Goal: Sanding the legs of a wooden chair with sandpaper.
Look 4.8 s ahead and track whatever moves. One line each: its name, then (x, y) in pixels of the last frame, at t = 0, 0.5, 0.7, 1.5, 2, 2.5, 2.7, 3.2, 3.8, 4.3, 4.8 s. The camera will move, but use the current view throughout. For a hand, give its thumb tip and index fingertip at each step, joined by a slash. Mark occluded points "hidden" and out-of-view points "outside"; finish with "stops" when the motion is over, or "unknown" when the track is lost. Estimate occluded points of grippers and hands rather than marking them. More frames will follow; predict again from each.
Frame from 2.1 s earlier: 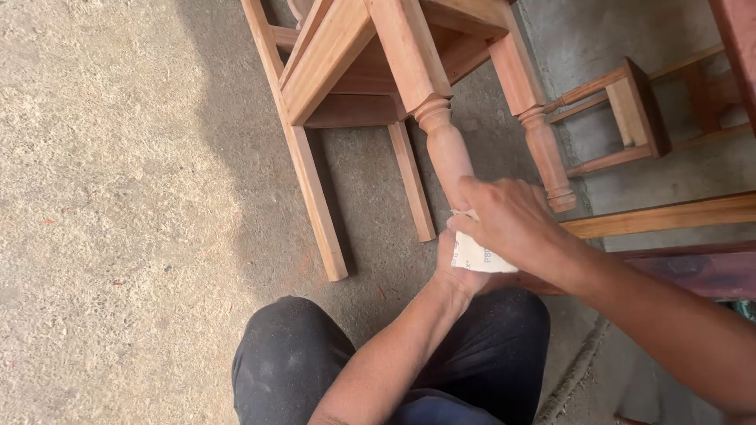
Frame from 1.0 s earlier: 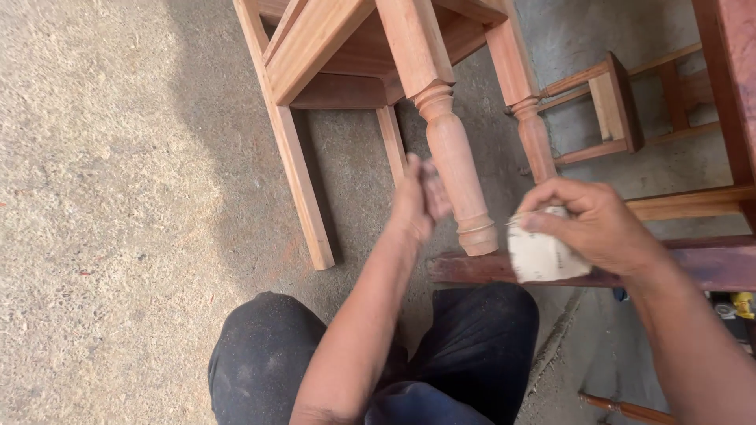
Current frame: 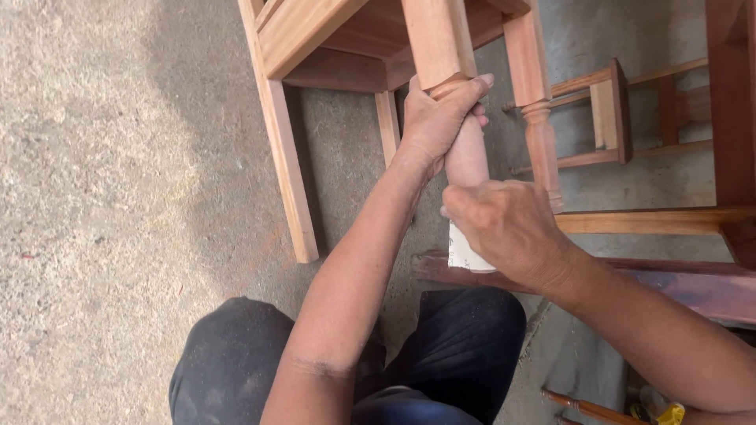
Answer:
piece of sandpaper: (467, 249) (508, 285) (476, 256) (470, 249) (525, 294) (475, 252) (483, 261) (480, 266) (468, 303) (450, 245) (470, 285)
left hand: (492, 76)/(475, 86) (489, 68)/(471, 75) (494, 63)/(472, 65) (484, 66)/(469, 71) (475, 70)/(462, 78) (474, 71)/(467, 87) (477, 63)/(460, 72) (457, 64)/(431, 64) (466, 62)/outside (485, 91)/(442, 11) (495, 72)/outside
right hand: (449, 209)/(466, 210) (487, 241)/(502, 236) (472, 218)/(489, 219) (463, 208)/(482, 209) (497, 259)/(507, 260) (463, 209)/(484, 211) (468, 220)/(488, 224) (456, 231)/(473, 229) (465, 271)/(461, 265) (464, 218)/(451, 221) (483, 258)/(469, 256)

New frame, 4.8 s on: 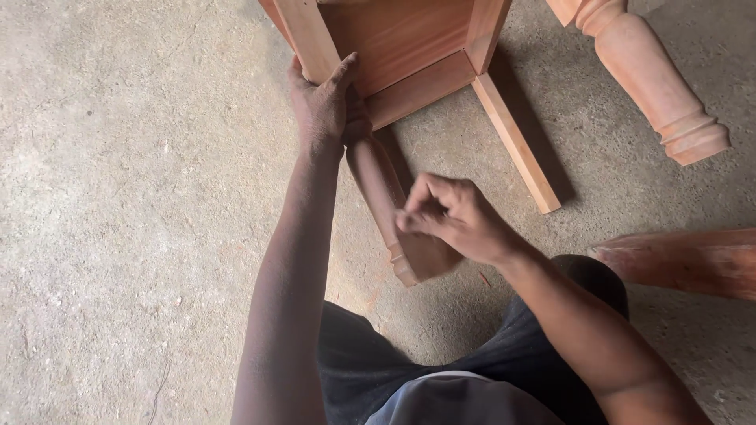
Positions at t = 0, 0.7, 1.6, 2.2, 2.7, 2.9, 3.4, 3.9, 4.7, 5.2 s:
piece of sandpaper: (428, 250) (418, 215) (369, 150) (424, 207) (403, 136) (421, 184) (436, 256) (397, 257) (368, 258) (358, 255)
left hand: (352, 57)/(303, 49) (339, 48)/(311, 40) (359, 41)/(335, 26) (351, 24)/(333, 6) (357, 33)/(341, 20) (369, 35)/(352, 18) (329, 50)/(306, 49) (291, 58)/(253, 71) (275, 36)/(262, 64) (265, 43)/(248, 70)
right hand: (405, 217)/(415, 219) (403, 183)/(418, 189) (372, 133)/(394, 141) (404, 170)/(420, 179) (409, 137)/(420, 140) (412, 143)/(420, 148) (409, 231)/(418, 233) (363, 250)/(374, 240) (336, 214)/(348, 227) (334, 234)/(336, 224)

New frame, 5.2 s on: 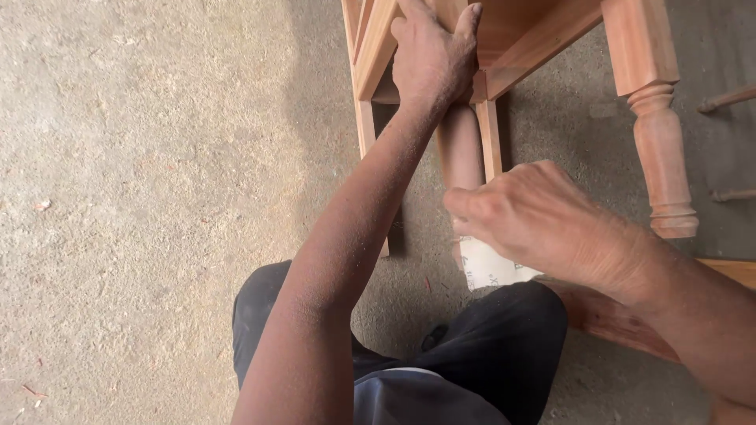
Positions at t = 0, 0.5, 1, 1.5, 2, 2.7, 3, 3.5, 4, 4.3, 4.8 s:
piece of sandpaper: (491, 263) (476, 270) (484, 284) (511, 289) (491, 281) (480, 282) (516, 301) (494, 309) (459, 286) (442, 286) (451, 315)
left hand: (478, 7)/(417, 4) (491, 19)/outside (488, 25)/outside (486, 19)/(432, 18) (485, 23)/outside (481, 15)/(424, 18) (467, 19)/(420, 28) (457, 28)/(420, 52) (459, 28)/(430, 51) (456, 25)/(409, 33) (457, 35)/(392, 19)
right hand: (462, 229)/(477, 222) (451, 218)/(477, 232) (450, 251)/(473, 243) (476, 252)/(491, 246) (459, 246)/(492, 248) (446, 246)/(474, 247) (489, 266)/(519, 266) (471, 275)/(496, 276) (454, 247)/(482, 266) (446, 248)/(468, 260) (465, 284)/(482, 292)

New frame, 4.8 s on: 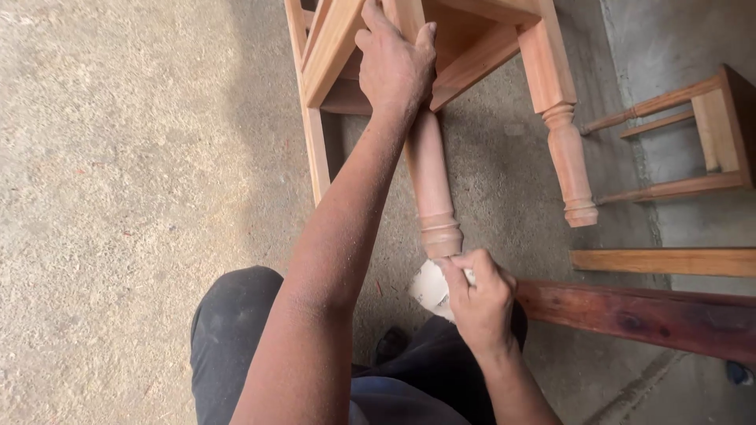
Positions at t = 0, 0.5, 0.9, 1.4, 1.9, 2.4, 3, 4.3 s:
piece of sandpaper: (435, 287) (418, 268) (432, 272) (447, 264) (470, 269) (475, 280) (480, 286) (491, 286)
left hand: (433, 26)/(369, 0) (435, 19)/(388, 20) (435, 12)/(386, 11) (436, 21)/outside (425, 23)/outside (451, 17)/outside (443, 24)/outside (448, 26)/outside
right hand: (446, 260)/(461, 265) (422, 239)/(441, 251) (437, 243)/(459, 254) (463, 233)/(472, 246) (479, 235)/(482, 246) (486, 251)/(472, 264) (490, 259)/(482, 270) (477, 266)/(492, 264)

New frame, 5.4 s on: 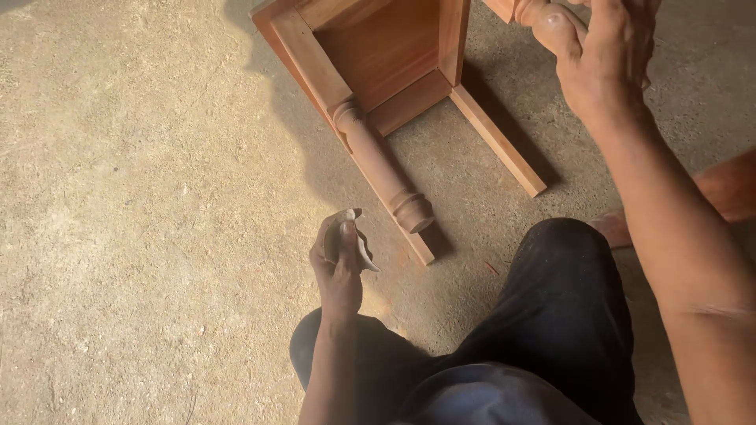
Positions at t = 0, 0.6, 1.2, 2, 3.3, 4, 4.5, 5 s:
piece of sandpaper: (358, 240) (394, 246) (410, 248) (347, 164) (323, 184) (322, 178) (305, 185) (317, 180)
left hand: (350, 229)/(362, 218) (389, 261)/(397, 242) (398, 283)/(392, 256) (312, 72)/(244, 85) (318, 55)/(252, 57) (314, 55)/(250, 56) (311, 56)/(247, 55) (306, 45)/(243, 41)
right hand: (566, 25)/(582, 5) (409, 260)/(411, 249) (428, 245)/(419, 241) (346, 172)/(343, 164) (327, 189)/(330, 179) (325, 180)/(326, 168) (306, 184)/(310, 172) (322, 175)/(321, 176)

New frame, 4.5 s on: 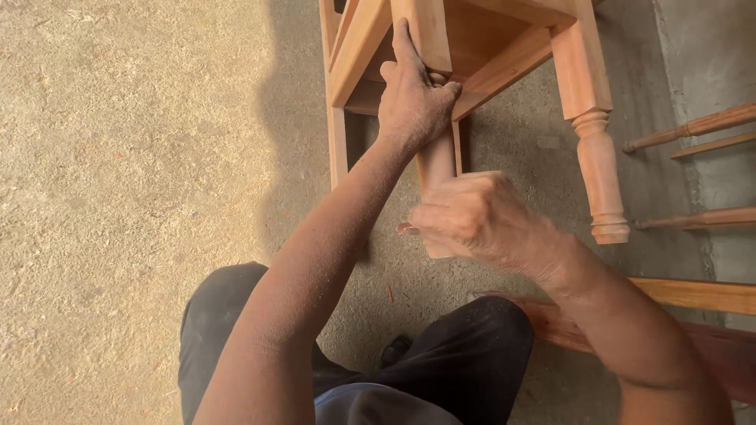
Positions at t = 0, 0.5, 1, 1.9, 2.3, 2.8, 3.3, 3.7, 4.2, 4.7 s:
piece of sandpaper: (409, 228) (400, 220) (398, 220) (416, 209) (411, 216) (404, 225) (427, 231) (407, 202) (423, 222) (432, 222)
left hand: (452, 89)/(393, 17) (452, 74)/(400, 0) (448, 80)/(392, 3) (438, 72)/outside (437, 74)/outside (431, 73)/(388, 20) (426, 79)/(360, 5) (425, 80)/(362, 15) (429, 79)/(367, 14) (432, 76)/(374, 5)
right hand: (410, 228)/(430, 223) (413, 222)/(411, 222) (417, 226)/(425, 223) (409, 217)/(422, 207) (396, 215)/(415, 213) (400, 238)/(407, 214) (425, 237)/(445, 229) (398, 213)/(420, 202) (414, 237)/(429, 230) (425, 230)/(433, 218)

